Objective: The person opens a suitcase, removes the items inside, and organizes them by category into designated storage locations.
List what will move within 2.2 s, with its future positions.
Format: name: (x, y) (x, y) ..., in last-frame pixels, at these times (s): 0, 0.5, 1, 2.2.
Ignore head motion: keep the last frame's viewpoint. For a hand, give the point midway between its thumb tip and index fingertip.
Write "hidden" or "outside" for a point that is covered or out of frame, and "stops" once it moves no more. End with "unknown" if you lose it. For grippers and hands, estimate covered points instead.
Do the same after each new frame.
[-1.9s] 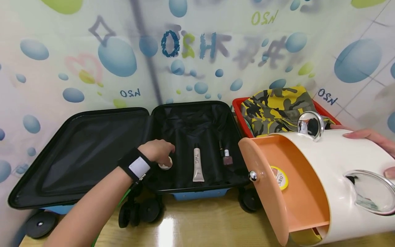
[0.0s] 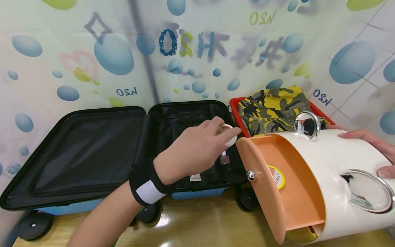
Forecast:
small round white cosmetic jar: (229, 136) (293, 161) (306, 183) hidden
left hand: (238, 139) (300, 165) (318, 189) (306, 219)

